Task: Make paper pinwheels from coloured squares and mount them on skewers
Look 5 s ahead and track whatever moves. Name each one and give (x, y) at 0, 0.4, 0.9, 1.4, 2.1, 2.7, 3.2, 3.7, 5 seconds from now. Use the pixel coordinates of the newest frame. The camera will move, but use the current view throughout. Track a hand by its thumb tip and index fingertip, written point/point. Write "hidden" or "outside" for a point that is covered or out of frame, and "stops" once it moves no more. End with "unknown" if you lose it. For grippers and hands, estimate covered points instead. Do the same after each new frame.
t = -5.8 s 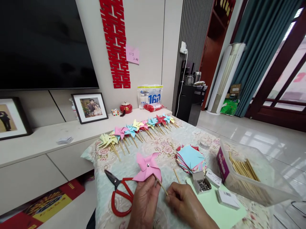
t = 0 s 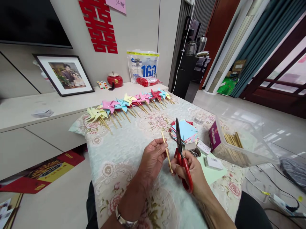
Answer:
red-handled scissors: (181, 156) (181, 157) (183, 157) (180, 159) (178, 160) (177, 160) (179, 160) (182, 159) (156, 176)
bamboo skewer: (167, 151) (167, 152) (168, 154) (170, 158) (168, 160) (167, 160) (168, 159) (170, 157) (162, 151)
left hand: (169, 145)/(165, 141) (170, 145)/(166, 141) (172, 146)/(167, 144) (174, 149)/(168, 147) (169, 145)/(166, 148) (167, 146)/(162, 148) (169, 146)/(166, 145) (172, 149)/(170, 145) (161, 143)/(157, 138)
right hand: (169, 166)/(178, 162) (168, 168)/(179, 163) (169, 167)/(180, 162) (167, 169)/(179, 163) (165, 171)/(178, 166) (166, 170)/(175, 168) (167, 170)/(177, 167) (171, 165)/(175, 163) (163, 179)/(156, 167)

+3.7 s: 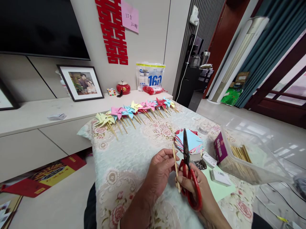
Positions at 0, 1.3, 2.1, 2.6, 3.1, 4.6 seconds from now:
red-handled scissors: (188, 170) (161, 187) (164, 189) stops
bamboo skewer: (176, 167) (168, 160) (176, 162) (226, 138) hidden hidden
left hand: (179, 159)/(176, 154) (168, 152)/(164, 147) (179, 161)/(174, 157) (178, 157)/(176, 152) (174, 159)/(173, 158) (163, 158)/(161, 165)
right hand: (177, 176)/(181, 174) (168, 191)/(161, 177) (183, 175)/(183, 179) (227, 149)/(225, 153) (236, 142)/(235, 137) (199, 154)/(193, 150)

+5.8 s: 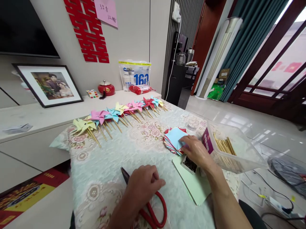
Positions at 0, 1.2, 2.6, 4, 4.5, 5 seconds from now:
red-handled scissors: (146, 202) (129, 192) (129, 192) (129, 192) (129, 192) (113, 191)
left hand: (161, 182)/(157, 184) (168, 174)/(172, 167) (168, 174)/(171, 167) (167, 175)/(171, 166) (165, 179)/(169, 167) (138, 188)/(148, 172)
right hand: (183, 147)/(179, 143) (180, 149)/(176, 144) (181, 150)/(177, 142) (183, 148)/(178, 143) (185, 139)/(182, 139) (186, 139)/(181, 137)

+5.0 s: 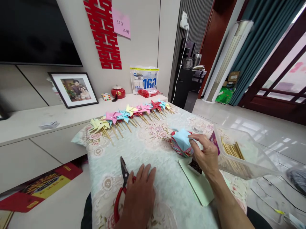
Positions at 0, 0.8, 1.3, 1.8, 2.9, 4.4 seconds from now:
red-handled scissors: (124, 183) (123, 191) stops
light blue paper square: (183, 139) (162, 190) (164, 197) (167, 196) (167, 192) (166, 196)
left hand: (146, 183)/(155, 170) (146, 201)/(155, 178) (154, 201)/(162, 203) (159, 209)/(163, 208) (164, 205)/(169, 202) outside/(155, 211)
right hand: (193, 139)/(188, 138) (177, 197)/(169, 198) (180, 204)/(169, 201) (179, 206)/(170, 199) (176, 192)/(170, 181) (180, 216)/(175, 208)

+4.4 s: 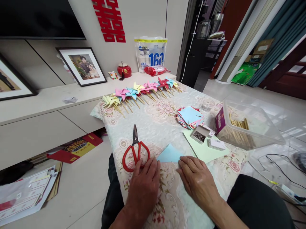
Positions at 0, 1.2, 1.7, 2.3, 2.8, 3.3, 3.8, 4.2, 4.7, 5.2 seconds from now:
light blue paper square: (170, 155) (175, 158) (178, 167) (177, 163) (177, 163) (177, 164) (177, 165) (179, 166) (176, 165) (171, 157)
left hand: (156, 174)/(161, 163) (162, 180)/(176, 169) (167, 177)/(175, 172) (174, 170)/(175, 173) (174, 170)/(175, 172) (175, 171)/(176, 167) (175, 168)/(172, 157) (176, 169)/(173, 158) (173, 168)/(170, 157) (162, 175)/(171, 166)
right hand: (181, 168)/(177, 163) (193, 160)/(189, 150) (186, 172)/(184, 171) (184, 172)/(179, 164) (183, 172)/(182, 173) (182, 169)/(184, 169) (184, 167)/(184, 168) (184, 167)/(188, 174) (181, 165)/(179, 151) (178, 159)/(173, 148)

